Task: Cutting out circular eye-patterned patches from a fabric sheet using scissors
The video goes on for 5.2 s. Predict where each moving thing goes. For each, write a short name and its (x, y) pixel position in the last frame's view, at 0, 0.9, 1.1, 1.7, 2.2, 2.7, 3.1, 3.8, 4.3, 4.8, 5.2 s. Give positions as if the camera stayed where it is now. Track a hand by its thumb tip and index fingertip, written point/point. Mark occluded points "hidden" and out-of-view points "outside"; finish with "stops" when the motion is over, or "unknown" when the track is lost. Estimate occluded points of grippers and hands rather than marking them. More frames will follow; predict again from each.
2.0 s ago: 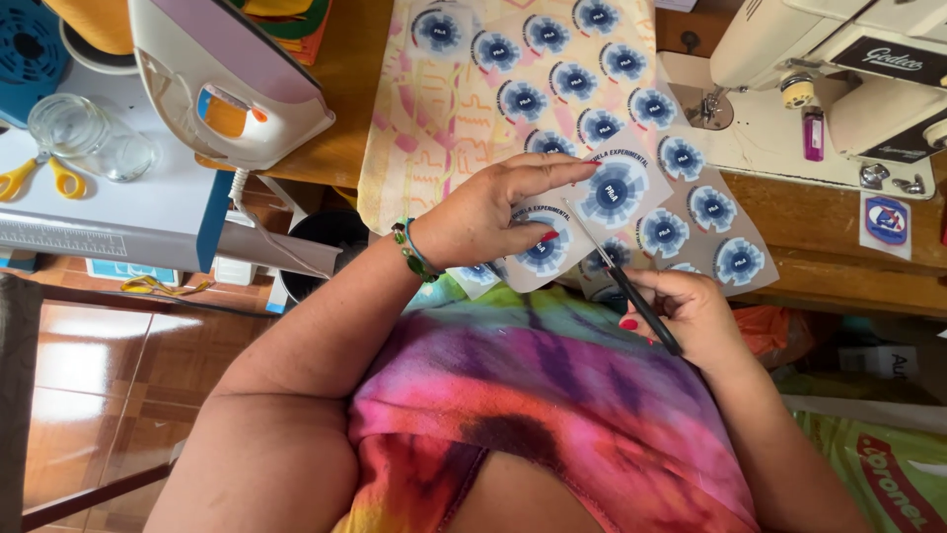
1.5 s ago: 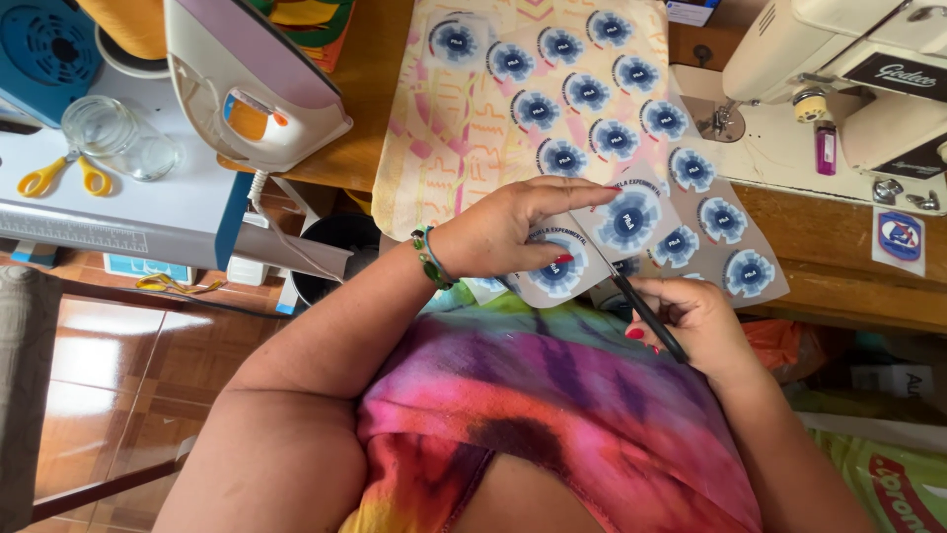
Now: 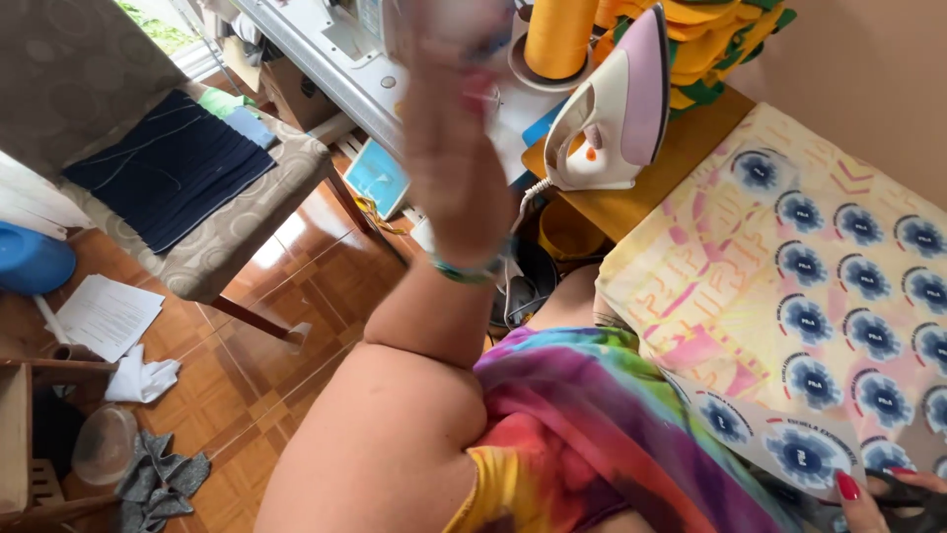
black-handled scissors: (910, 500) outside outside (885, 513) (807, 464) (803, 464) (801, 461) (868, 522) (910, 506) outside outside
short strip of blue logo patches: (769, 437) (792, 452) (831, 435) (785, 350) (770, 378) (763, 381) (752, 399) (738, 381) (761, 443) (854, 449) (845, 442)
cut blue logo patch: (462, 37) (778, 167) (774, 165) (774, 165) (774, 165) (774, 165) (774, 165) (774, 165) hidden hidden hidden
cut blue logo patch: hidden hidden hidden hidden hidden hidden (886, 396) (894, 358) (826, 179) (777, 166) (777, 166)
left hand: (463, 110)/(420, 53) (771, 201)/(786, 149) (831, 417)/(916, 356) (808, 360)/(881, 342) (780, 364)/(879, 356) (777, 367)/(871, 361) (777, 386)/(872, 379) (777, 369)/(877, 347) (799, 193)/(822, 174) (864, 392)/(888, 393) (826, 438)/(907, 445)
right hand: (837, 458)/(878, 456) (875, 500)/(928, 503) (935, 474)/outside outside/(896, 488) (788, 517)/(814, 458) (788, 517)/(809, 469) (788, 512)/(804, 464) outside/(865, 495) (828, 491)/(888, 484) (907, 487)/outside (923, 483)/outside

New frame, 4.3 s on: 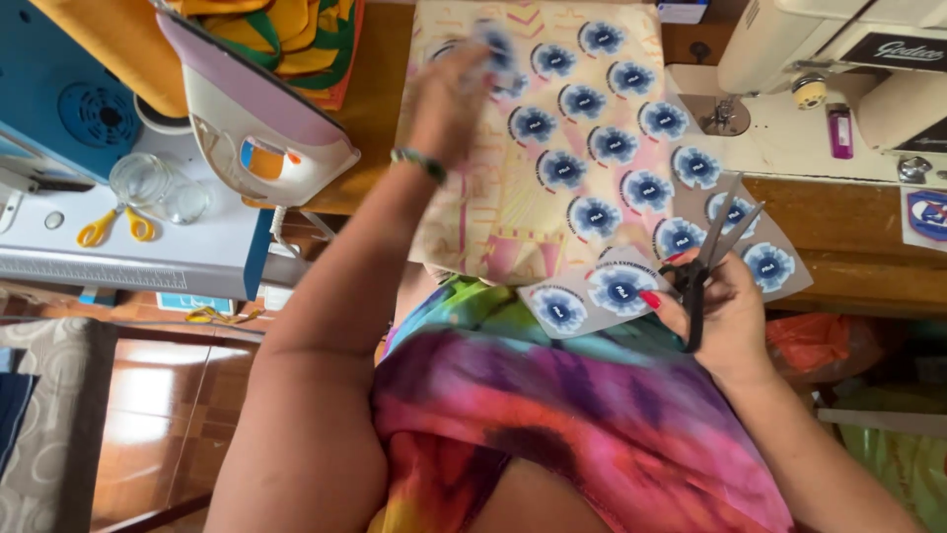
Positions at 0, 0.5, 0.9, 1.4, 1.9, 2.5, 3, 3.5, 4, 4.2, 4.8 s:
black-handled scissors: (700, 269) (755, 227) (762, 219) (645, 297) (642, 285) (643, 288) (642, 297) (689, 276) (720, 280) (739, 254) (791, 281)
short strip of blue logo patches: (592, 299) (644, 257) (626, 262) (555, 247) (555, 245) (551, 260) (560, 284) (610, 286) (634, 292) (646, 268) (458, 67)
cut blue logo patch: (494, 53) (452, 66) (452, 66) (452, 66) (452, 66) (452, 66) (452, 66) (452, 66) hidden hidden hidden
cut blue logo patch: hidden hidden hidden hidden hidden hidden (631, 229) (621, 166) (462, 63) (478, 70) hidden
left hand: (491, 76)/(495, 48) (599, 224)/(626, 205) (603, 277)/(648, 243) (580, 234)/(625, 178) (574, 240)/(623, 188) (573, 231)/(626, 190) (585, 261)/(638, 215) (593, 237)/(608, 179) (467, 85)/(465, 63) (610, 270)/(611, 237) (460, 83)/(419, 37)
right hand: (651, 300)/(680, 263) (683, 263)/(723, 228) (687, 253)/(716, 232) (639, 349)/(645, 286) (635, 332)/(641, 288) (639, 333)/(647, 301) (632, 342)/(643, 309) (637, 299)/(667, 268) (664, 302)/(695, 274) (674, 280)/(703, 255) (735, 299)/(791, 277)

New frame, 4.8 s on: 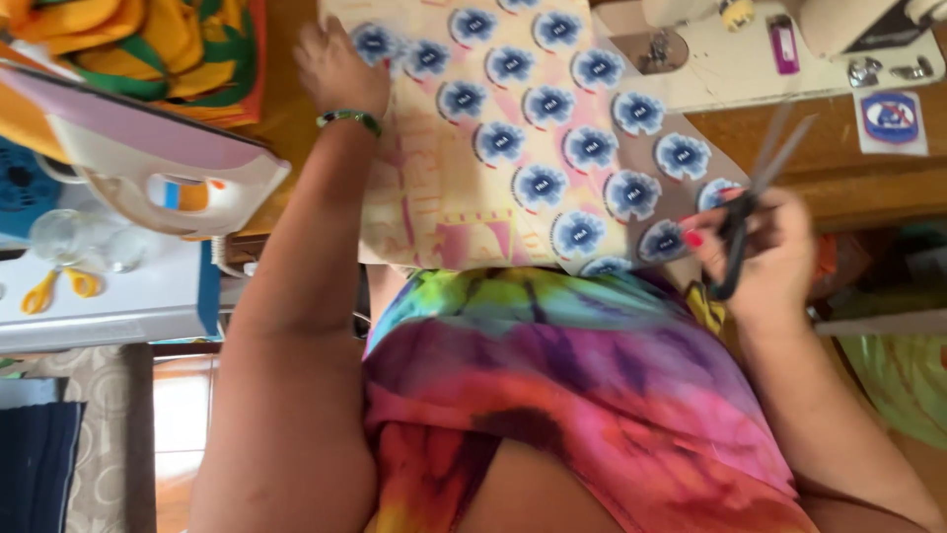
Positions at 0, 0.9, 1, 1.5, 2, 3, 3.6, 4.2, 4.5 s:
black-handled scissors: (744, 207) (775, 238) (775, 232) (720, 226) (711, 261) (647, 240) (644, 235) (640, 233) (644, 261)
large translucent sheet of blue logos: (589, 141) (583, 126) (584, 120) (561, 112) (570, 128) (572, 101) (565, 97) (570, 108) (562, 122)
left hand: (384, 60)/(328, 18) (520, 151)/(503, 152) (509, 137)/(506, 128) (482, 142)/(490, 142) (556, 203)/(578, 203) (561, 167)/(589, 170) (552, 164)/(581, 166) (560, 183)/(589, 185) (509, 141)/(544, 144)
right hand: (692, 235)/(744, 203) (726, 232)/(741, 238) (719, 233)/(743, 239) (674, 232)/(675, 234) (683, 297)/(692, 251) (643, 281)/(642, 241) (646, 278)/(646, 239) (642, 273)/(638, 246) (664, 286)/(648, 286)

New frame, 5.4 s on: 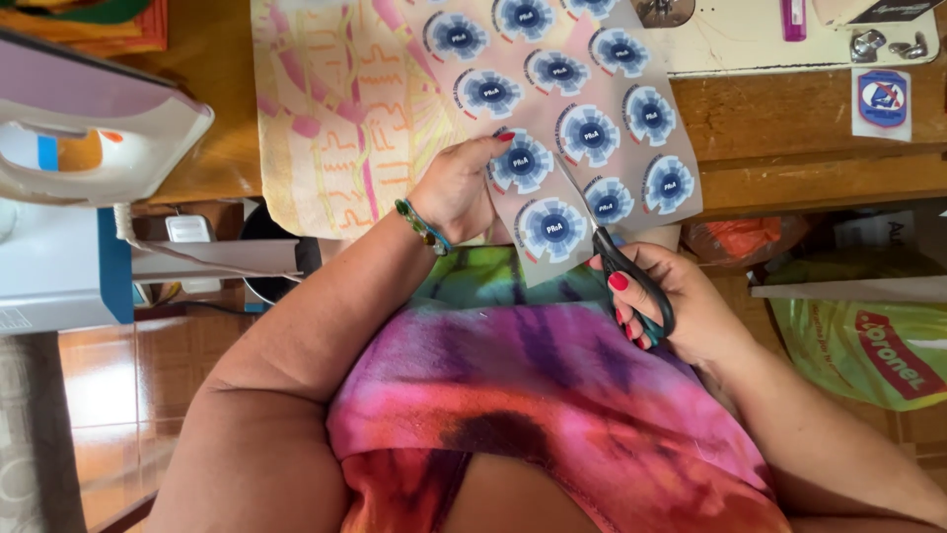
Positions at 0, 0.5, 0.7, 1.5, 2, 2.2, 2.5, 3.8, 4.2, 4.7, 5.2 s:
black-handled scissors: (604, 241) (591, 229) (590, 221) (591, 211) (606, 236) (611, 234) (616, 203) (610, 187) (601, 212) (607, 205) (611, 196)
large translucent sheet of blue logos: (562, 92) (560, 86) (564, 80) (561, 80) (560, 88) (564, 79) (606, 71) (623, 87) (586, 51) (614, 61) (619, 71)
left hand: (505, 144)/(531, 159) (506, 135)/(534, 156) (508, 149)/(533, 161) (517, 178)/(541, 187) (487, 113)/(517, 122) (503, 101)/(534, 107) (506, 69)/(544, 77) (514, 110)/(556, 120) (464, 37)/(503, 43) (485, 79)/(521, 59) (495, 91)/(535, 86)
right hand: (608, 276)/(605, 281) (589, 260)/(588, 261) (590, 244)/(585, 251) (583, 223)/(583, 238) (602, 264)/(602, 270) (609, 260)/(605, 260) (619, 243)/(610, 225) (604, 240)/(605, 208) (602, 263)/(601, 225) (601, 254)/(598, 215) (606, 248)/(605, 205)

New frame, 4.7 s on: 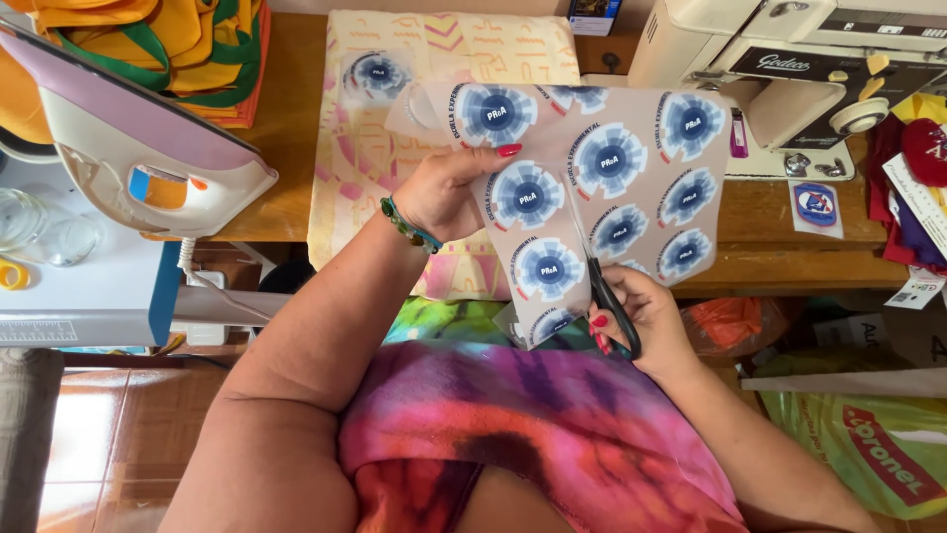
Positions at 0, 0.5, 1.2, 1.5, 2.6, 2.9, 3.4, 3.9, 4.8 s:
black-handled scissors: (595, 271) (598, 264) (608, 280) (612, 300) (632, 306) (624, 297) (624, 282) (603, 262) (609, 244)
large translucent sheet of blue logos: (599, 163) (604, 171) (627, 190) (605, 173) (627, 174) (627, 174) (640, 183) (624, 171) (633, 159)
left hand: (500, 169)/(528, 157) (506, 178)/(538, 177) (529, 197)/(554, 185) (488, 125)/(524, 126) (516, 171)/(551, 164) (513, 176)/(546, 167) (521, 199)/(547, 198) (515, 145)/(561, 96) (524, 191)/(568, 142)
right hand: (589, 311)/(587, 280) (594, 306)/(593, 272) (592, 307)/(595, 276) (594, 323)/(597, 289) (604, 301)/(603, 277) (599, 308)/(603, 281) (602, 297)/(601, 264) (595, 307)/(598, 269) (603, 290)/(600, 250)

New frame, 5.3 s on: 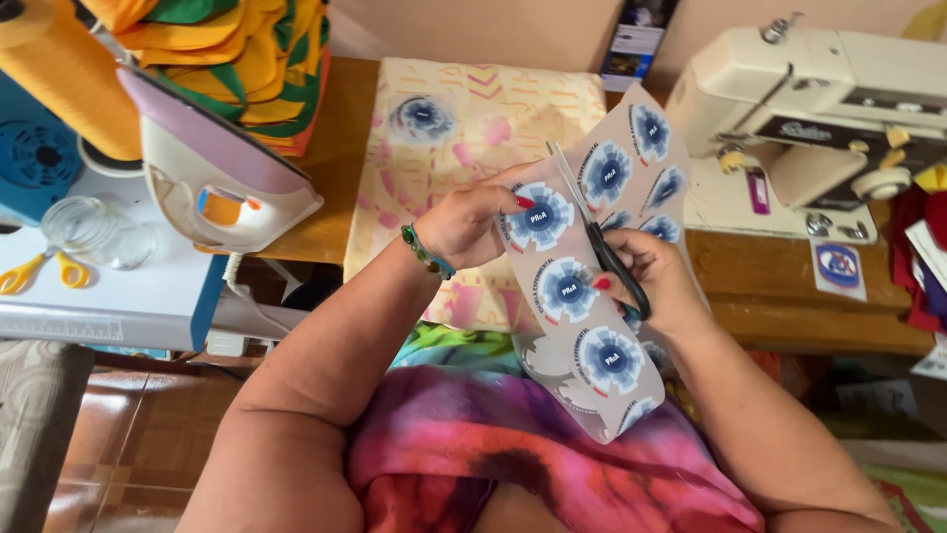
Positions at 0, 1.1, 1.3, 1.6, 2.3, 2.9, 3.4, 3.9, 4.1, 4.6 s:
black-handled scissors: (595, 234) (615, 220) (637, 274) (639, 356) (608, 358) (604, 363) (597, 367) (617, 367) (630, 344) (626, 343)
large translucent sheet of blue logos: (629, 170) (613, 242) stops
long strip of blue logo patches: (570, 296) (544, 280) (524, 309) (524, 322) (544, 338) (542, 343) (544, 359) (542, 349) (553, 353) (542, 346)
cut blue logo patch: hidden hidden hidden hidden hidden hidden (578, 304) (569, 273) (583, 266) (434, 118)
left hand: (524, 209)/(564, 168) (541, 265)/(551, 213) (517, 301)/(539, 233) (506, 305)/(538, 246) (530, 336)/(564, 269) (532, 343)/(560, 274) (530, 343)/(570, 300) (527, 337)/(555, 271) (541, 334)/(568, 268) (423, 125)/(432, 106)
right hand: (594, 278)/(595, 247) (569, 264)/(594, 235) (629, 332)/(633, 274) (657, 410)/(637, 347) (618, 398)/(600, 348) (616, 407)/(601, 356) (610, 404)/(596, 359) (630, 417)/(614, 357) (600, 391)/(623, 327) (592, 364)/(613, 333)

